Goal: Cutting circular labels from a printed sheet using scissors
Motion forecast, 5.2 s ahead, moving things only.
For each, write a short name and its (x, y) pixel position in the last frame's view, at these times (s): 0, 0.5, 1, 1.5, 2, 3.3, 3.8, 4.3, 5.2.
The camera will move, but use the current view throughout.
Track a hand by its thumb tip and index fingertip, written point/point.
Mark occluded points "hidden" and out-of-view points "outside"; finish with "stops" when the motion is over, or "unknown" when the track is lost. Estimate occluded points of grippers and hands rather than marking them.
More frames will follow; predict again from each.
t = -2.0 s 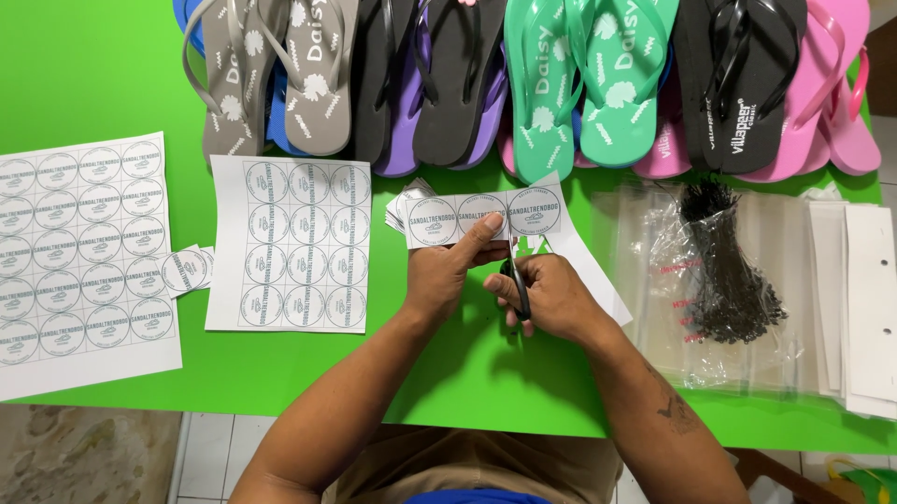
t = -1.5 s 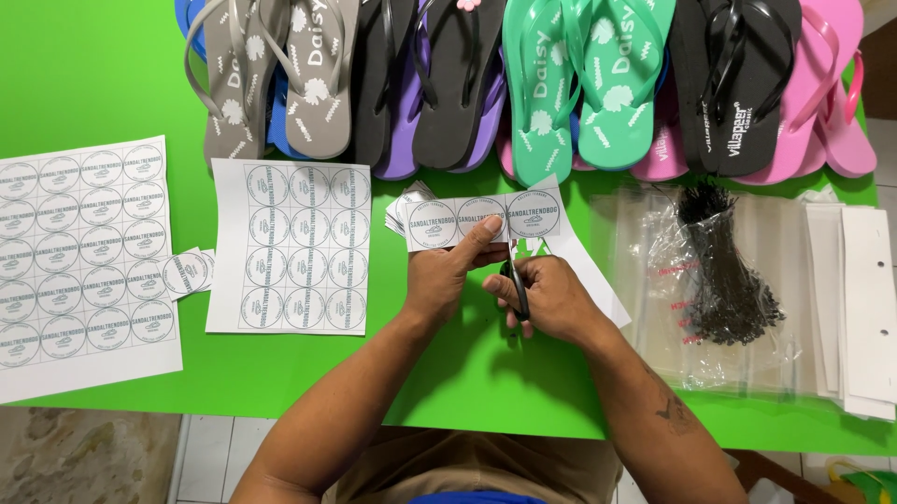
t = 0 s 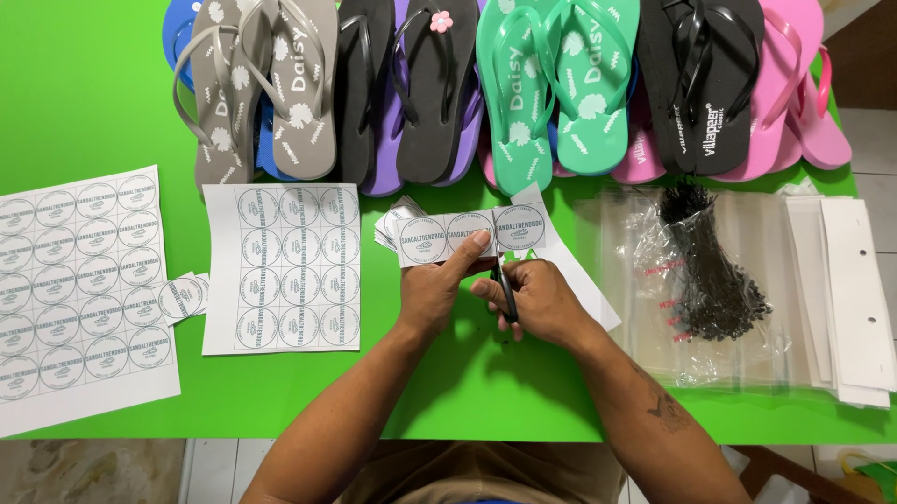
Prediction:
black-handled scissors: (505, 284) (504, 284) (505, 284) (504, 281) (495, 281) (540, 250) (551, 244) (560, 241) (593, 230)
printed paper label strip: (471, 234) (472, 235) (475, 238) (474, 238) (452, 229) (416, 244) (440, 254) (453, 232) (495, 216)
left hand: (501, 239)/(483, 238) (496, 244)/(478, 243) (499, 241)/(479, 248) (511, 229)/(483, 270) (484, 230)/(479, 228) (437, 216)/(433, 217) (451, 228)/(446, 221) (476, 220)/(467, 224) (484, 228)/(476, 234)
right hand: (470, 281)/(492, 308) (468, 280)/(493, 308) (471, 277)/(493, 307) (470, 273)/(493, 305) (465, 293)/(492, 317) (487, 263)/(481, 243) (501, 257)/(494, 237) (515, 244)/(514, 216) (544, 220)/(575, 201)

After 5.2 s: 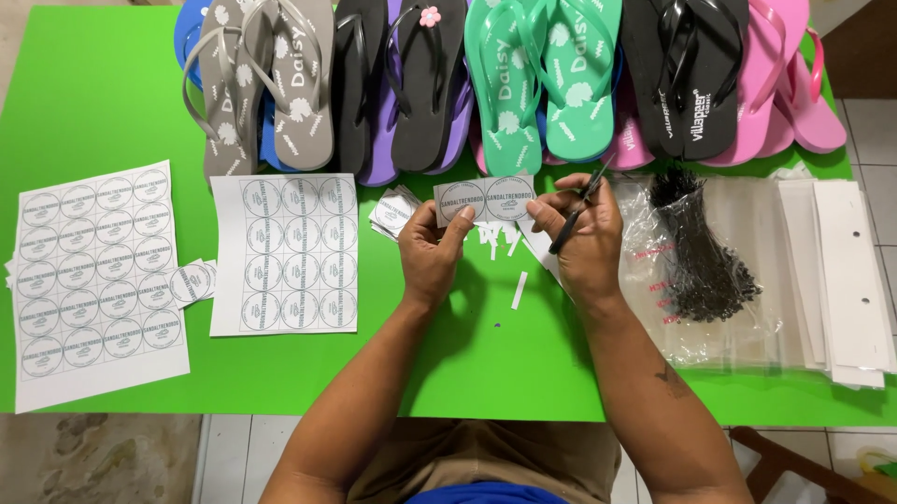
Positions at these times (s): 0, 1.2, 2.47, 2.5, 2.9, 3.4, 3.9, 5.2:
black-handled scissors: (577, 210) (505, 269) (500, 264) stops
right hand: (530, 201)/(560, 183) (475, 264)/(486, 299) (470, 261)/(485, 304) (470, 261)/(485, 304) (468, 262)/(487, 304) (467, 262)/(490, 303) (467, 263)/(492, 303) (463, 270)/(489, 305)

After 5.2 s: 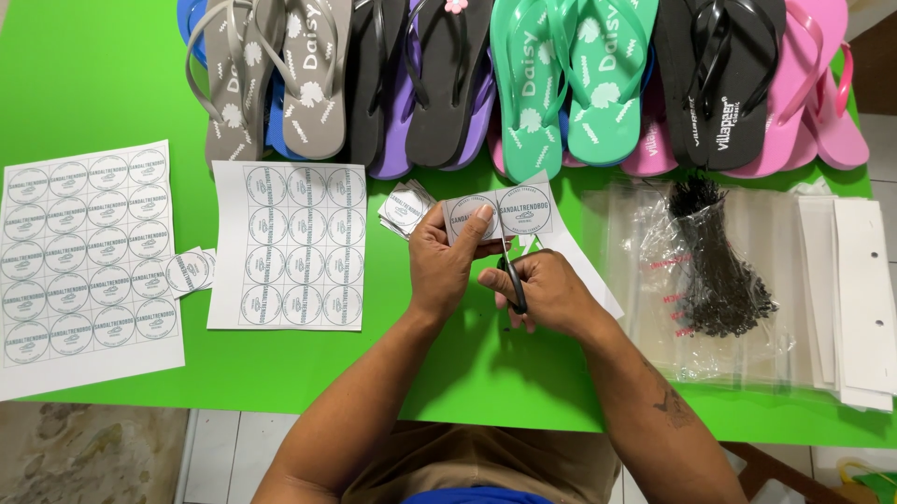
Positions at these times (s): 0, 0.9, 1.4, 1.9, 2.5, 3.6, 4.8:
printed paper label strip: (498, 213) (495, 212) (497, 218) (498, 217) (499, 218) (501, 220) (426, 186)
left hand: (486, 207)/(483, 210) (486, 205)/(482, 207) (488, 207)/(482, 214) (488, 206)/(483, 212) (490, 208)/(485, 214) (493, 211)/(487, 211) (432, 182)/(415, 173)
right hand: (476, 274)/(500, 310) (476, 272)/(502, 310) (475, 273)/(500, 309) (476, 273)/(500, 309) (476, 273)/(500, 307) (477, 269)/(503, 305) (462, 287)/(494, 312)

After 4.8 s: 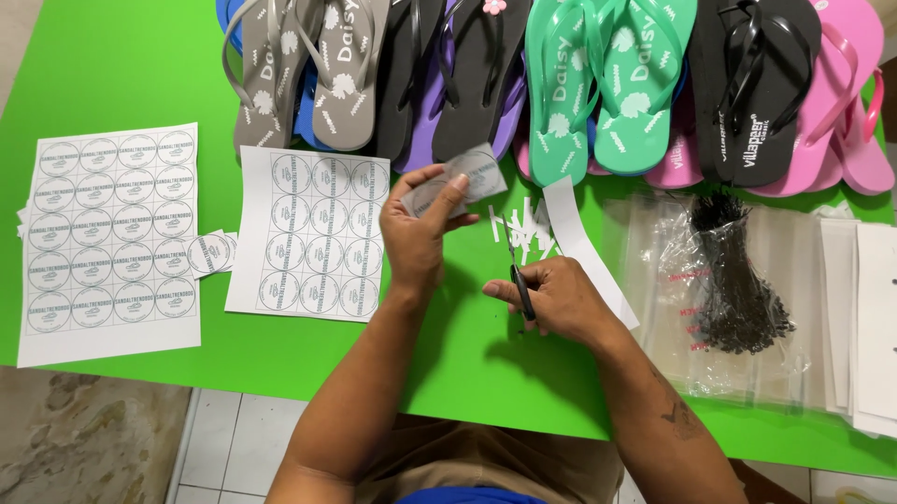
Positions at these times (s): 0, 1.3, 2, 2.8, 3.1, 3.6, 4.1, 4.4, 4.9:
black-handled scissors: (519, 280) (547, 251) (577, 237) (584, 236) (587, 237) (548, 252) (532, 268) stops
printed paper label strip: (454, 183) (436, 197) (523, 225) (524, 212) (525, 212) (493, 189) (512, 202) stops
left hand: (461, 180)/(444, 170) (472, 209)/(441, 152) (516, 235)/(503, 172) (521, 225)/(511, 226) (531, 229)/(519, 229) (510, 202)/(501, 207) (525, 217)/(516, 222) stops
right hand: (483, 287)/(512, 313) (501, 263)/(512, 257) (531, 242)/(568, 218) (536, 234)/(568, 211) (537, 234)/(569, 210) (514, 255)/(522, 276) (503, 270)/(508, 283) (505, 270)/(512, 287) (506, 268)/(513, 288)

